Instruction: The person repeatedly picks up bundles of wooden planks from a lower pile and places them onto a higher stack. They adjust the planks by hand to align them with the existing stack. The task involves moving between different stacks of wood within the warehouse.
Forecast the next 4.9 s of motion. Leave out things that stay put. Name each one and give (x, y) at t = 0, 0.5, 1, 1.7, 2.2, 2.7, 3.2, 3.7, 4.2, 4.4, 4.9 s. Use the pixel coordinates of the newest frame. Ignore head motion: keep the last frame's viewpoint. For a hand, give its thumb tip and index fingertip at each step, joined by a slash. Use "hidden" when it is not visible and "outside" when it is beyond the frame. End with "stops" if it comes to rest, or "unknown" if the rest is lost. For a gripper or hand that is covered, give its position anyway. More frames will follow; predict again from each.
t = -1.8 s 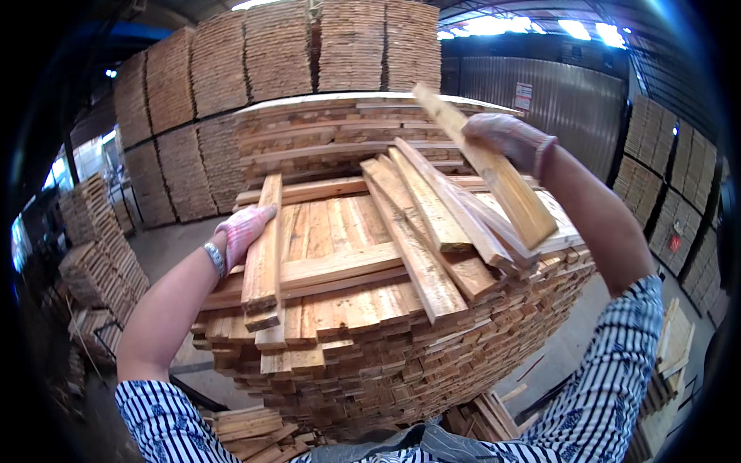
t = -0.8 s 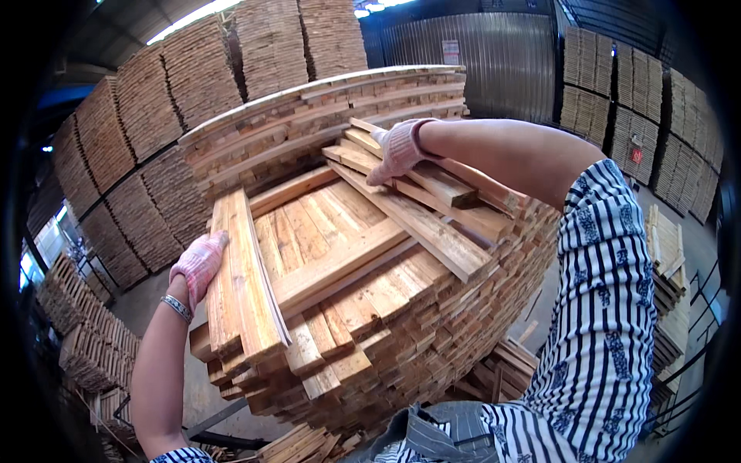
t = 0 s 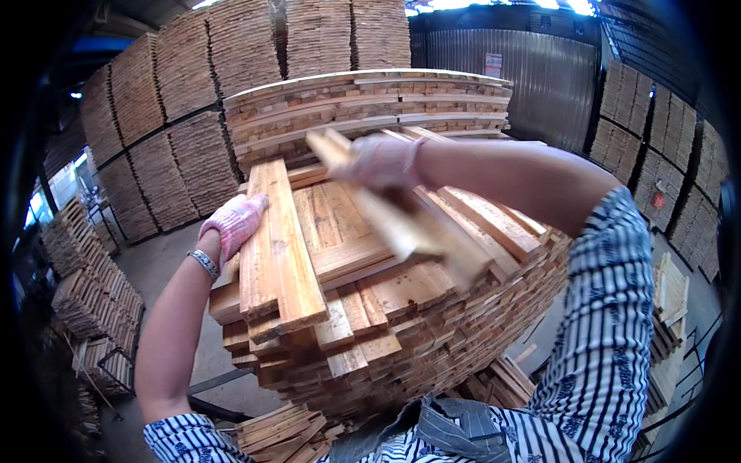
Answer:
pale wooden plank: (376, 203) (322, 237) (311, 242) (307, 229) stops
light brown wooden plank: (431, 220) (352, 235) (333, 227) stops
pale yellow wooden plank: hidden hidden hidden (470, 192) (349, 224) (370, 216) stops
tan wooden plank: hidden hidden hidden hidden (437, 167) (453, 184) (461, 179) (469, 174) (401, 216) stops
reddish wooden plank: hidden hidden hidden hidden (478, 167) (478, 165) (478, 163) (478, 161) (457, 222) (453, 218) (431, 216)
left hand: (263, 201)/(255, 213) (265, 196)/(256, 211) (260, 198)/(258, 209) (268, 195)/(259, 208) (253, 201)/(246, 210) (260, 201)/(246, 208) (251, 207)/(236, 207) (250, 206)/(236, 209) (246, 207)/(247, 206) (241, 204)/(252, 212) (243, 212)/(253, 219)
right hand: (338, 181)/(345, 176) (312, 207)/(314, 195) (301, 189)/(300, 188) (431, 188)/(428, 164) (320, 208)/(327, 199) (422, 172)/(420, 149) (361, 156)/(367, 147) (444, 163)/(441, 136) (357, 176)/(361, 167) (365, 176)/(372, 172) (407, 179)/(416, 188)

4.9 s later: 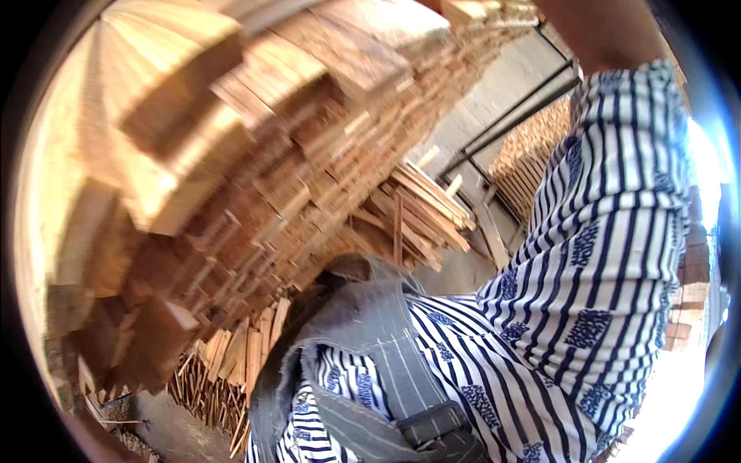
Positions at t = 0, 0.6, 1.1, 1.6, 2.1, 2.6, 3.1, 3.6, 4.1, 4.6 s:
tan wooden plank: (174, 58) (206, 41) (228, 32) (187, 66) hidden hidden hidden hidden hidden hidden
reddish wooden plank: (222, 24) (157, 46) (179, 41) (132, 94) hidden hidden hidden hidden hidden hidden
left hand: (37, 186)/(51, 178) (29, 194)/(33, 192) unknown
right hand: outside (108, 43)/(111, 42) (134, 2)/(160, 15) (81, 66)/(147, 16) (66, 89)/(85, 97) (148, 34)/(161, 34) (175, 38)/(179, 34) (357, 266)/(314, 247) (335, 330)/(345, 322) (327, 347)/(345, 336)

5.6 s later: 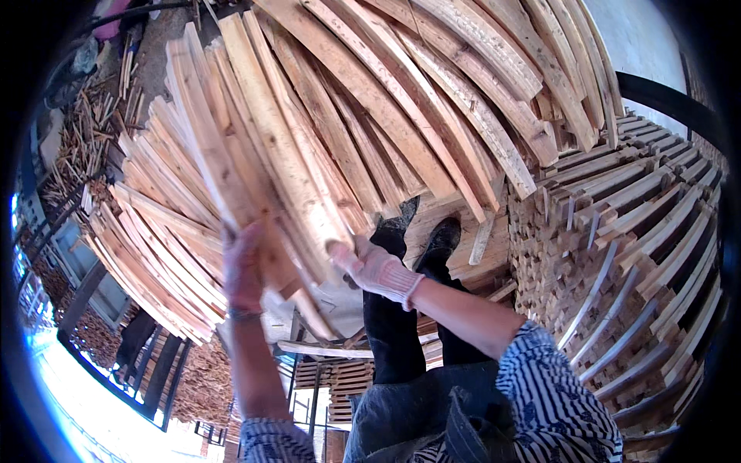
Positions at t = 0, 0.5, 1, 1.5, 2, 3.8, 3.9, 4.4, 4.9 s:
bundle of wooden planks: (266, 168) (270, 186) (334, 305) (347, 357) (347, 300) hidden hidden hidden hidden
left hand: (251, 230)/(251, 213) (252, 251)/(263, 243) (294, 341)/(312, 324) (273, 397)/(307, 357) (272, 325)/(303, 290) unknown
right hand: (330, 250)/(354, 241) (312, 246)/(345, 207) (368, 305)/(362, 285) (375, 348)/(360, 329) (332, 296)/(352, 260) unknown

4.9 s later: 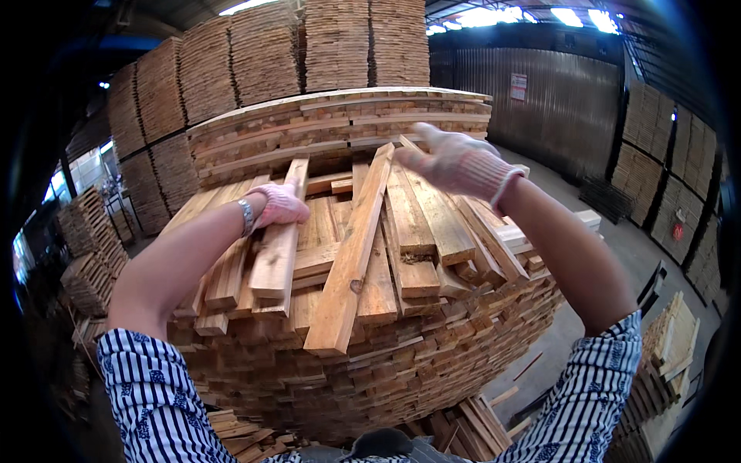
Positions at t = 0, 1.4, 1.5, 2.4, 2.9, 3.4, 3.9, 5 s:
pale knotty wooden plank: (280, 231) (258, 259) (262, 256) (252, 249) stops
orange-brown wooden plank: (354, 247) (375, 220) (369, 216) (275, 248) stops
narrow pale wooden plank: hidden hidden hidden hidden (392, 226) (332, 249) stops
brown wooden plank: hidden hidden hidden hidden hidden hidden (423, 209) (324, 236)
thick brown wooden plank: hidden hidden hidden hidden hidden hidden (423, 234) (424, 217)
left hand: (304, 220)/(293, 180) (306, 210)/(303, 211) (304, 204)/(302, 200) (259, 214)/(264, 206) (262, 212)/(267, 207) (269, 216)/(272, 210) (261, 217)/(265, 210) (259, 212)/(263, 207)
right hand: (397, 155)/(423, 136) (346, 173)/(355, 161) (343, 166)/(351, 163) (277, 187)/(285, 187) (369, 202)/(373, 192) (344, 239)/(336, 219) (392, 198)/(401, 187) (407, 192)/(403, 185)

